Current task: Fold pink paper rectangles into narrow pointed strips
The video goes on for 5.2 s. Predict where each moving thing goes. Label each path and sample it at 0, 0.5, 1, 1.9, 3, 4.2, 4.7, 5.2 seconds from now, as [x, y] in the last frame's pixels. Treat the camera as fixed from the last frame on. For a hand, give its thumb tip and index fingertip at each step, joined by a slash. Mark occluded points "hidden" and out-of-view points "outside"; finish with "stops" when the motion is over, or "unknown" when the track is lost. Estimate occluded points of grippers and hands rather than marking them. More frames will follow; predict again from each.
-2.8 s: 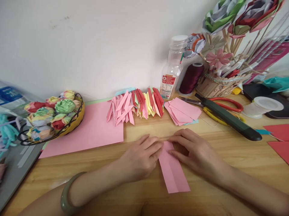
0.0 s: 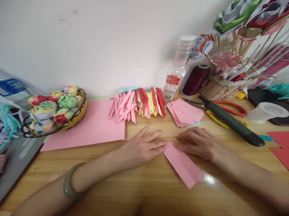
pink paper folded into a strip: [181, 164] [175, 151] [171, 145] [170, 143] [168, 150] [178, 158] stops
left hand: [156, 151]/[166, 148] [156, 148]/[168, 143] [163, 160]/[164, 158] [165, 161]/[164, 160] [161, 157]/[161, 155] [162, 148]/[167, 147] [160, 149]/[167, 146] [160, 149]/[169, 145]
right hand: [186, 152]/[174, 150] [184, 159]/[184, 169] [179, 158]/[176, 162] [174, 150]/[177, 157] [170, 167]/[164, 160] [179, 145]/[172, 144] [177, 148]/[171, 148] [178, 149]/[171, 148]

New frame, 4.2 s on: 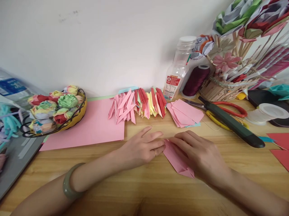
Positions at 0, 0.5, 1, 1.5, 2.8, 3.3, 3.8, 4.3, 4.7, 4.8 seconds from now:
pink paper folded into a strip: [177, 159] [177, 160] [177, 161] [177, 160] [166, 141] stops
left hand: [162, 149]/[166, 148] [160, 149]/[167, 146] [159, 150]/[168, 146] [159, 151]/[166, 148] [156, 145]/[154, 146] [157, 143]/[156, 146] [155, 145]/[156, 147] [157, 146]/[156, 147] [159, 145]/[157, 147] [158, 143]/[157, 147]
right hand: [179, 146]/[172, 144] [176, 149]/[170, 149] [177, 150]/[170, 149] [176, 150]/[170, 149] [179, 146]/[176, 138] [178, 144]/[176, 146] [179, 147]/[174, 149] [177, 144]/[176, 149] stops

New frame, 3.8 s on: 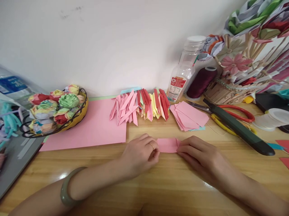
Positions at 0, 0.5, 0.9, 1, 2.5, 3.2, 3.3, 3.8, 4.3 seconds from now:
left hand: [158, 149]/[158, 152] [160, 150]/[159, 151] [162, 149]/[160, 151] [161, 147]/[159, 151] [155, 147]/[157, 148] [167, 150]/[155, 151] [165, 150]/[155, 151] [154, 151]/[157, 149] [148, 151]/[150, 150]
right hand: [183, 152]/[177, 154] [181, 148]/[180, 153] [180, 147]/[179, 152] [180, 147]/[179, 152] [179, 147]/[181, 151] [182, 145]/[180, 149] [181, 148]/[176, 148] [183, 157]/[174, 152] [191, 158]/[176, 152]

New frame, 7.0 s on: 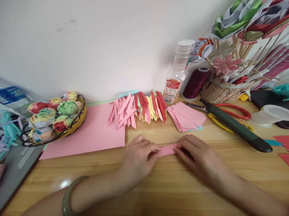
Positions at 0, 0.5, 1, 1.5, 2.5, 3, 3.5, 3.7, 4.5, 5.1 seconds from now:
pink paper folded into a strip: [167, 150] [168, 151] [166, 148] [163, 142] [163, 145] [163, 148] [165, 146] [164, 147] [159, 150] [157, 149]
left hand: [157, 152]/[161, 153] [160, 157]/[163, 155] [160, 155]/[164, 153] [157, 149]/[161, 151] [153, 148]/[157, 151] [156, 147]/[158, 149] [160, 152]/[161, 147] [158, 150]/[160, 147] [159, 152]/[159, 152] [160, 152]/[157, 151]
right hand: [177, 148]/[178, 152] [177, 147]/[179, 153] [181, 157]/[170, 149] [177, 167]/[159, 153] [176, 164]/[158, 154] [169, 157]/[161, 150] [166, 160]/[161, 158] [171, 161]/[161, 156] [162, 149]/[162, 151] [162, 148]/[162, 152]

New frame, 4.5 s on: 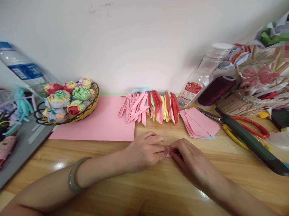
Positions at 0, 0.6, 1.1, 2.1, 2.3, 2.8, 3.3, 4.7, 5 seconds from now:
pink paper folded into a strip: [168, 152] [166, 150] [177, 151] [177, 151] [179, 150] [172, 149] [174, 150] stops
left hand: [169, 154]/[168, 154] [169, 154]/[166, 152] [169, 156]/[165, 157] [165, 160]/[171, 156] [166, 161]/[171, 158] [165, 163]/[171, 155] [164, 164]/[168, 156] [164, 147]/[160, 148] [159, 146]/[161, 145]
right hand: [171, 152]/[171, 154] [171, 151]/[171, 154] [191, 153]/[190, 155] [192, 148]/[193, 154] [196, 144]/[198, 150] [177, 181]/[170, 150] [190, 174]/[183, 147] [183, 150]/[181, 154] [187, 150]/[186, 154]

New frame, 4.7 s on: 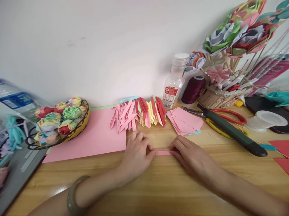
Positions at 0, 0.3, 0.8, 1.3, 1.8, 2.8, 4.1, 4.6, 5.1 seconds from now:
pink paper folded into a strip: [163, 153] [164, 152] [164, 156] [165, 161] [166, 161] [167, 163] [124, 114] hidden hidden
left hand: [156, 150]/[152, 152] [151, 150]/[152, 148] [157, 154]/[156, 154] [164, 158]/[162, 162] [159, 162]/[160, 167] [155, 162]/[155, 164] [125, 117]/[122, 116] [151, 147]/[148, 149] [153, 158]/[150, 162]
right hand: [172, 150]/[172, 154] [176, 148]/[176, 153] [174, 152]/[175, 157] [169, 163]/[168, 168] [175, 162]/[171, 170] [187, 166]/[178, 165] [195, 127]/[191, 121] [201, 131]/[192, 121] [194, 129]/[191, 124]

